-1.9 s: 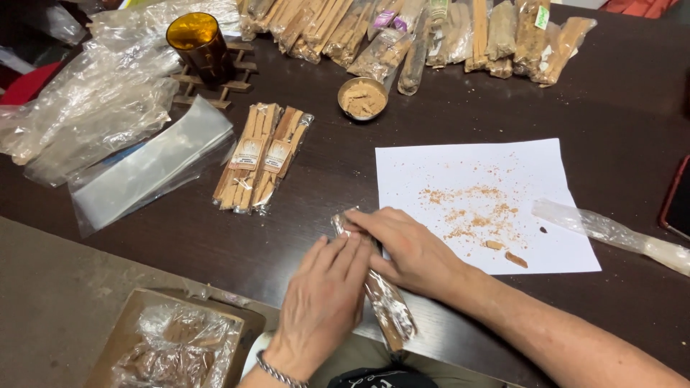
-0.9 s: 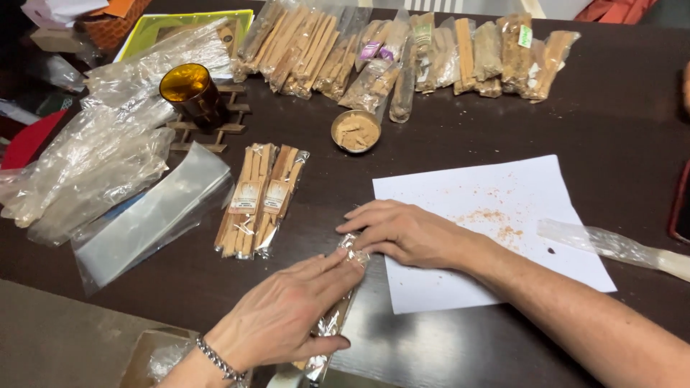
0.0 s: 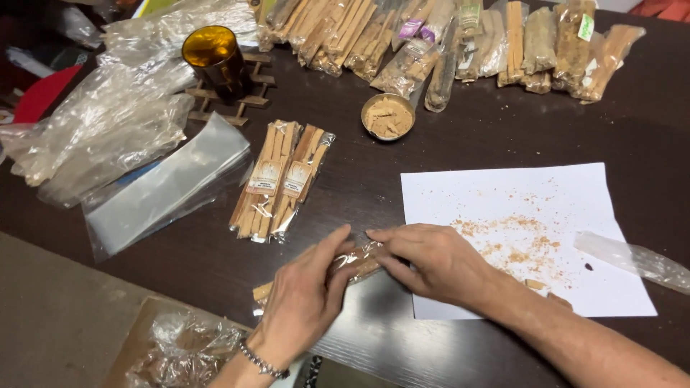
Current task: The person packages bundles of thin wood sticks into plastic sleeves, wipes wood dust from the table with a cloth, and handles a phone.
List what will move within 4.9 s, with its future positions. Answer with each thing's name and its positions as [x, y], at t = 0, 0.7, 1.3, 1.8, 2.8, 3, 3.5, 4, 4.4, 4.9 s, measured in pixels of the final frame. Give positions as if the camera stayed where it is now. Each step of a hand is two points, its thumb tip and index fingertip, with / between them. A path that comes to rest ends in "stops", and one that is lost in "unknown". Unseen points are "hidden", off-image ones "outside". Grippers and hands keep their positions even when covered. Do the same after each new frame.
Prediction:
unlabeled clear packet of wood sticks: [321, 276] [323, 280] [317, 277] [317, 280] [318, 276] [319, 278] [327, 261] stops
small piece of clear tape: hidden hidden hidden hidden [213, 320] [210, 338] [364, 259] hidden hidden hidden
left hand: [353, 268]/[350, 230] [350, 264]/[373, 258] [342, 262]/[365, 255] [348, 274]/[362, 262] [206, 324]/[210, 316] [194, 346]/[199, 330] [372, 257]/[365, 261] [363, 251]/[357, 252] [360, 250]/[354, 255] [356, 249]/[331, 254]
right hand: [379, 261]/[381, 257] [368, 268]/[386, 269] [373, 265]/[368, 256] [373, 271]/[363, 252] [370, 268]/[363, 251] [369, 269]/[362, 252] [370, 263]/[364, 245] stops

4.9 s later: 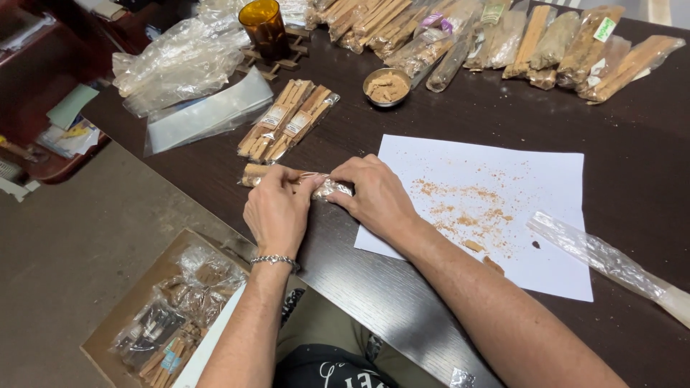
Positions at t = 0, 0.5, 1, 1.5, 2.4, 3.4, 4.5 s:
left hand: [318, 181]/[299, 181] [322, 194]/[336, 194] [320, 206]/[336, 203] [298, 214]/[317, 201] [301, 203]/[319, 187] [297, 200]/[309, 185] [293, 203]/[312, 185]
right hand: [330, 194]/[329, 180] [332, 189]/[331, 179] [333, 199]/[330, 192] [335, 203]/[333, 196] [325, 221]/[326, 189] [321, 226]/[322, 190] [327, 237]/[324, 193]

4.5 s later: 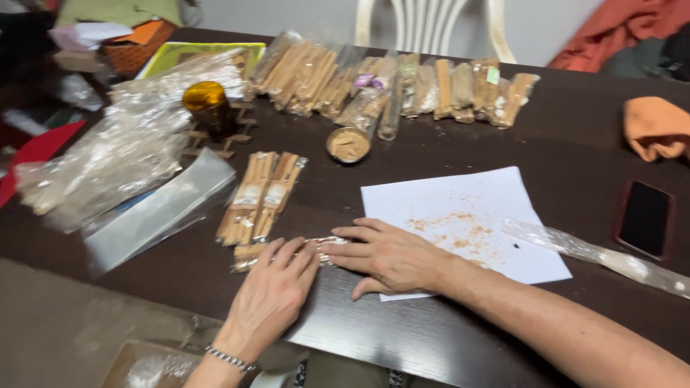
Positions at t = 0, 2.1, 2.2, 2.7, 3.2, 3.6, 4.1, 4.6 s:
unlabeled clear packet of wood sticks: [291, 254] [305, 255] [310, 250] [387, 251] [460, 208] [489, 214] [497, 234] [517, 222]
left hand: [305, 276]/[318, 252] [292, 265]/[313, 228] [298, 262]/[310, 223] [365, 257]/[380, 233] [443, 280]/[449, 268] [446, 195]/[453, 152] [522, 190]/[490, 192] [546, 167]/[546, 107]
right hand: [352, 299]/[330, 256] [601, 387]/[571, 336] outside/[556, 322] [413, 220]/[418, 157] [470, 157]/[487, 76] [480, 181]/[506, 68] [486, 211]/[497, 85] [494, 207]/[510, 81]

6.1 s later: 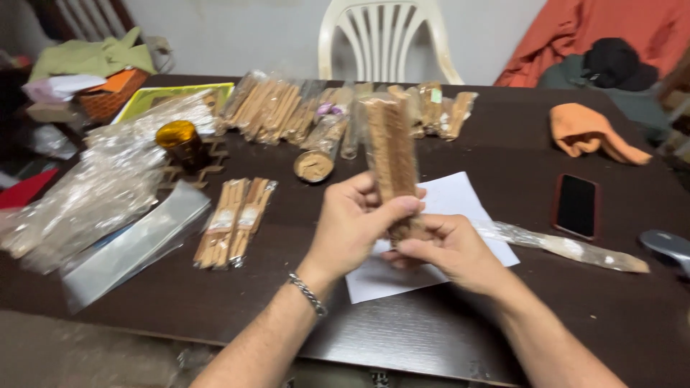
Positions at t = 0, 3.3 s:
white paper sheet with wood dust: [431, 237] [501, 215]
left hand: [423, 204]/[413, 187] [445, 241]/[415, 214]

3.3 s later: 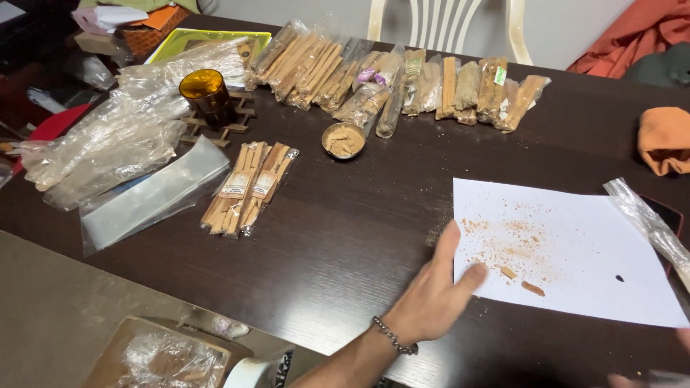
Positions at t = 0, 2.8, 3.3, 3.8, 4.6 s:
white paper sheet with wood dust: [555, 250] [570, 246] stops
empty crinkled plastic sleeve with label: [652, 228] [652, 228] outside outside [513, 199]
left hand: [477, 268]/[446, 220] outside/[420, 365] unknown

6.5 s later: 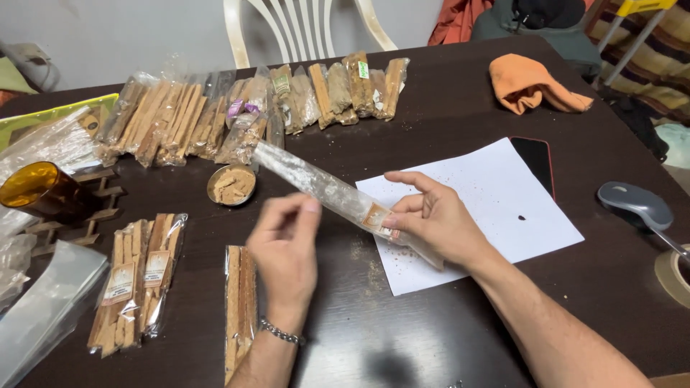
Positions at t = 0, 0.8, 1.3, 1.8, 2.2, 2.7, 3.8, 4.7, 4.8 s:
empty crinkled plastic sleeve with label: [350, 205] [364, 240] [366, 241] [363, 250] [363, 247] [357, 245] [356, 255] stops
left hand: [316, 203]/[312, 201] [376, 221]/[385, 226] [371, 239]/[381, 253] [371, 236]/[382, 248] [370, 240]/[385, 240] [367, 226]/[374, 231] [371, 237]/[378, 238] [379, 245]/[383, 253] [378, 245]/[383, 254]
right hand: [386, 226]/[385, 179] [377, 224]/[376, 190] [374, 227]/[371, 203] [376, 227]/[373, 198] [383, 220]/[377, 188] [379, 222]/[388, 186] [377, 224]/[373, 195] [383, 218]/[386, 185] [383, 217]/[388, 184]

